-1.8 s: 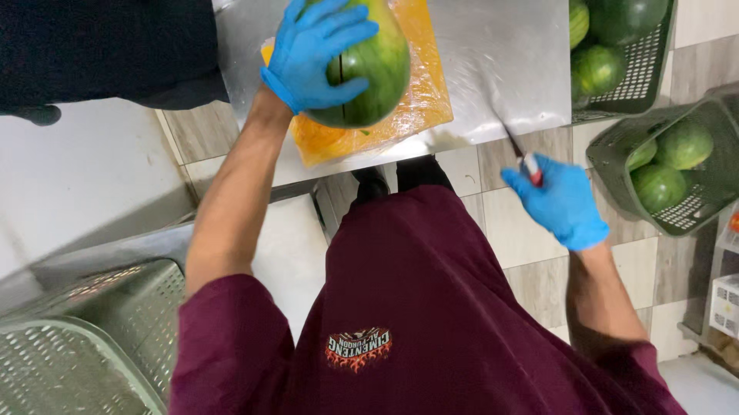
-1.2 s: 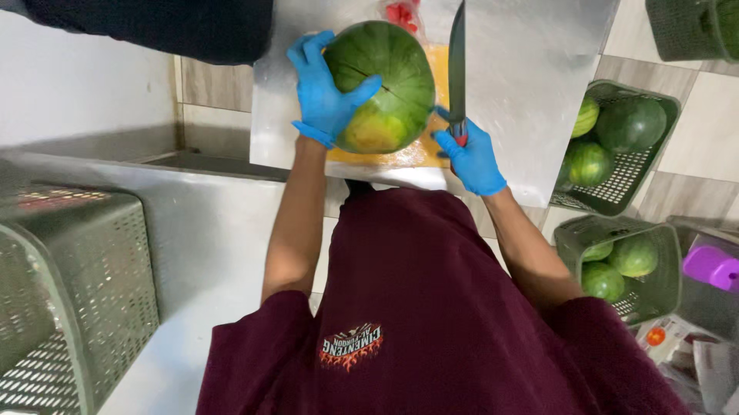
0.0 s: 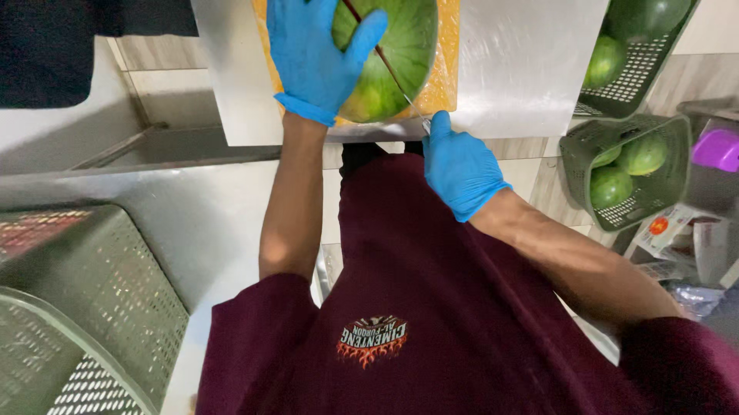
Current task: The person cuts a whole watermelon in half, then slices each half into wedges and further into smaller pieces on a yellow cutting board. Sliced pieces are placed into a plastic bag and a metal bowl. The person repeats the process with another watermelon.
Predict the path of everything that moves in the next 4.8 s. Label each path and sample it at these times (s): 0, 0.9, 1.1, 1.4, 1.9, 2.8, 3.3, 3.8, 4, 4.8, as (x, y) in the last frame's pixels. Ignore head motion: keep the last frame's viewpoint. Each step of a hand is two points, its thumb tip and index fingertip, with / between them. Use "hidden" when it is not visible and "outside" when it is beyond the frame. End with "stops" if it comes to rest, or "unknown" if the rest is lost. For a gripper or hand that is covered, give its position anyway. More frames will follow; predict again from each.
knife with red handle: (413, 106) (374, 100) (624, 39) outside (592, 25) outside outside outside outside (496, 52)
watermelon (main portion): (375, 52) (363, 44) (332, 58) (306, 92) (314, 105) (348, 96) (371, 58) (369, 42) (341, 25) (374, 68)
watermelon half: hidden hidden (399, 13) outside (471, 1) outside outside hidden hidden hidden
left hand: (383, 20)/outside (328, 27)/outside (301, 62)/outside (269, 118)/(214, 77) (280, 169)/(274, 133) (277, 106)/(295, 93) (300, 100)/(296, 35) (311, 30)/outside (270, 31)/outside (349, 22)/(312, 10)
right hand: (431, 141)/(446, 133) (394, 129)/(403, 133) (532, 85)/(554, 104) outside (532, 64)/(537, 51) (429, 24)/(421, 33) (466, 22)/(469, 49) outside (418, 12)/outside (450, 83)/(433, 97)

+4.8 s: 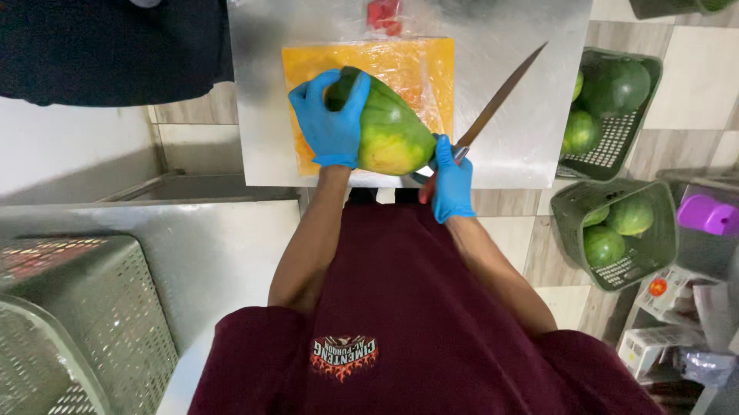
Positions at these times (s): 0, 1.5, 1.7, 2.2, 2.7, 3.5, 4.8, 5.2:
knife with red handle: (485, 115) (408, 156) (411, 162) (411, 130) (387, 120) (337, 68) (481, 111) (506, 137)
watermelon (main portion): (381, 124) (393, 92) (396, 98) (400, 100) (391, 99) (391, 95) (393, 102) (376, 105)
left hand: (362, 87)/(331, 77) (401, 133)/(348, 66) (405, 145)/(347, 74) (419, 153)/(347, 78) (404, 155)/(335, 84) (412, 138)/(393, 64) (412, 139)/(421, 75) (407, 115)/(382, 73)
right hand: (446, 139)/(432, 151) (408, 201)/(421, 195) (409, 210)/(422, 204) (411, 176)/(423, 170) (393, 175)/(410, 146) (373, 184)/(388, 173) (441, 126)/(460, 100) (472, 137)/(469, 133)

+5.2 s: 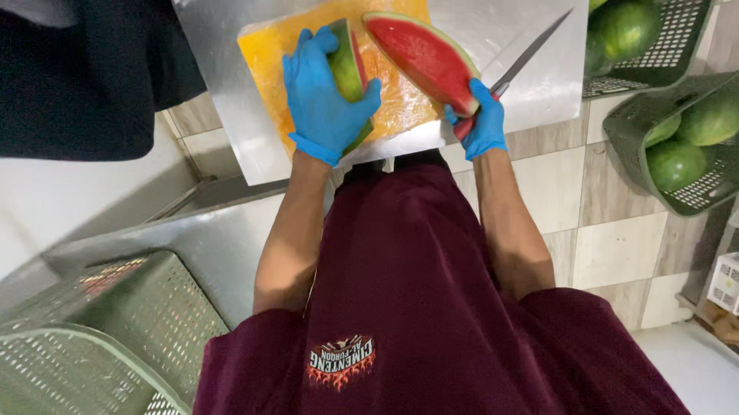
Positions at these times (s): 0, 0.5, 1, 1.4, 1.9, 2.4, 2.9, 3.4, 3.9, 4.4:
knife with red handle: (514, 69) (494, 27) (378, 105) (378, 108) (401, 122) (407, 137) (429, 140) (429, 127) (422, 115) (398, 78)
watermelon (main portion): (341, 78) (332, 60) (323, 61) (327, 63) (328, 63) (335, 42) (334, 34) (337, 34) (331, 41) (331, 62)
narrow watermelon wedge: (425, 60) outside outside stops
left hand: (377, 80)/(338, 41) (335, 72)/(280, 44) (365, 108)/(315, 43) (361, 96)/(319, 48) (379, 101)/(331, 61) (380, 101)/(338, 58) (396, 103)/(347, 72) (415, 122)/(368, 90) (420, 135)/(372, 102) (431, 142)/(393, 113)
right hand: (473, 80)/(471, 76) (470, 28)/(436, 29) (396, 159)/(402, 141) (388, 157)/(399, 140) (405, 175)/(416, 161) (420, 183)/(429, 168) (436, 187)/(449, 176) (439, 171)/(449, 163) (435, 159)/(444, 147) (393, 130)/(391, 112)

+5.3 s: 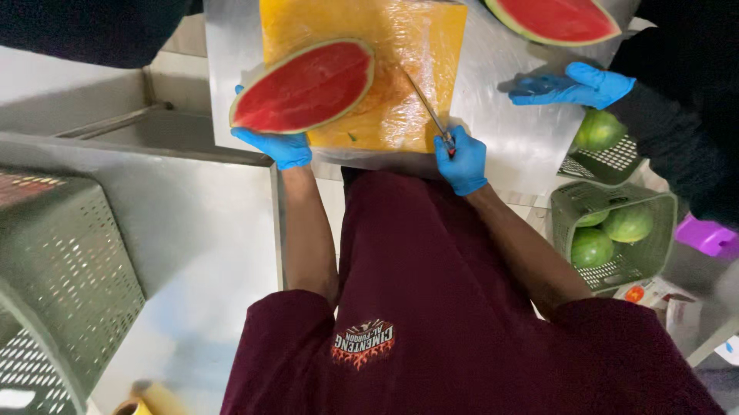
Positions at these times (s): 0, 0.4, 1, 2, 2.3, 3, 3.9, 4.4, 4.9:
knife with red handle: (427, 106) (481, 152) (657, 8) (403, 106) (400, 93) hidden outside outside (366, 73)
watermelon (main portion): (304, 88) (331, 7) outside stops
narrow watermelon wedge: (554, 20) (554, 20) outside (341, 105) (340, 105) (348, 67) (334, 83) stops
left hand: (226, 126)/(237, 82) (247, 50)/(257, 16) outside (276, 114)/(295, 100) (278, 107)/(293, 96) (266, 62)/(292, 43) (245, 82)/(276, 66) (253, 76)/(281, 51) (265, 42)/(278, 21)
right hand: (437, 139)/(446, 137) (467, 163)/(474, 173) (598, 19)/(617, 1) (410, 158)/(420, 149) (405, 150)/(415, 144) (449, 133)/(461, 127) (457, 32)/(463, 35) (412, 38)/(414, 64) (384, 120)/(393, 112)

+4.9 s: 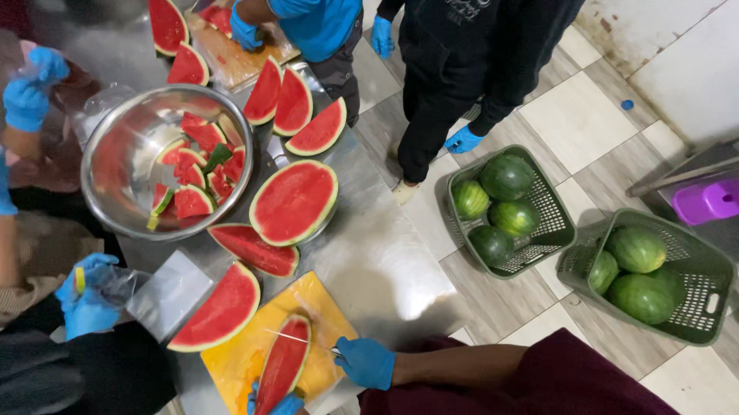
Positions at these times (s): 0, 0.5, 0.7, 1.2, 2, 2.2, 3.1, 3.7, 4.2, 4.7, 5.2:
knife with red handle: (303, 341) (338, 325) (338, 320) (333, 329) (329, 334) (371, 284) (377, 287) (374, 288) (374, 289) (375, 286) (408, 283)
narrow watermelon wedge: (283, 363) (295, 373) (296, 364) (299, 354) (300, 353) (301, 354) (300, 364) (293, 368) (295, 367) (299, 364) (298, 400)
left hand: (229, 377)/(234, 355) (250, 411)/(247, 387) (251, 410)/(253, 393) (246, 408)/(254, 389) (249, 400)/(258, 381) (249, 402)/(257, 376) (251, 399)/(257, 375) (241, 410)/(254, 390) (243, 411)/(257, 389) outside/(257, 389) outside
right hand: (336, 361)/(340, 349) (354, 353)/(361, 346) (366, 355)/(370, 344) (360, 361)/(365, 351) (351, 360)/(356, 349) (383, 316)/(393, 312) (400, 304)/(407, 298) (397, 307)/(403, 298) (397, 307)/(403, 296) (393, 304)/(398, 293) (418, 307)/(417, 298)

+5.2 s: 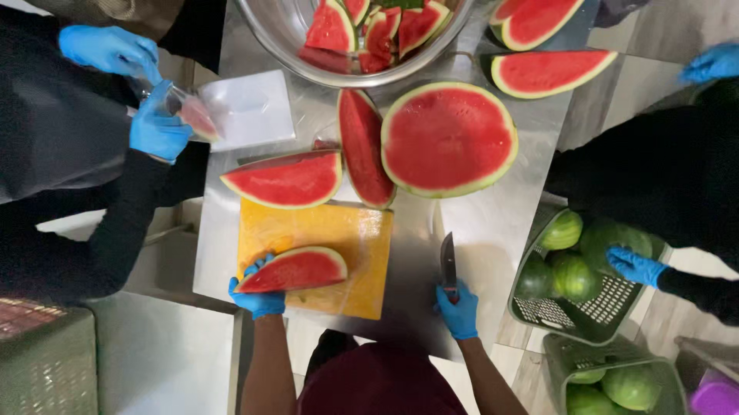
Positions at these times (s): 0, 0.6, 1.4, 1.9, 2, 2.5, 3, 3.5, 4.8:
knife with red handle: (448, 265) (434, 287) (385, 243) (358, 259) (357, 261) (354, 254) (370, 279) (334, 243) (363, 286)
narrow watermelon wedge: (292, 271) (278, 282) (323, 253) (316, 258) (317, 259) (314, 264) (301, 246) (309, 250) (275, 253)
left hand: (227, 271)/(249, 273) (219, 280)/(237, 280) (251, 251)/(273, 242) (244, 249)/(267, 245) (245, 248)/(267, 245) (242, 253)/(263, 249) (256, 188)/(278, 189) (298, 271)/(283, 233) (292, 271)/(254, 240)
right hand: (438, 290)/(443, 281) (426, 300)/(435, 303) (377, 292)/(383, 293) (353, 304)/(362, 303) (351, 303)/(361, 302) (350, 288)/(362, 289) (362, 314)/(371, 312) (336, 281)/(346, 277) (383, 321)/(393, 312)

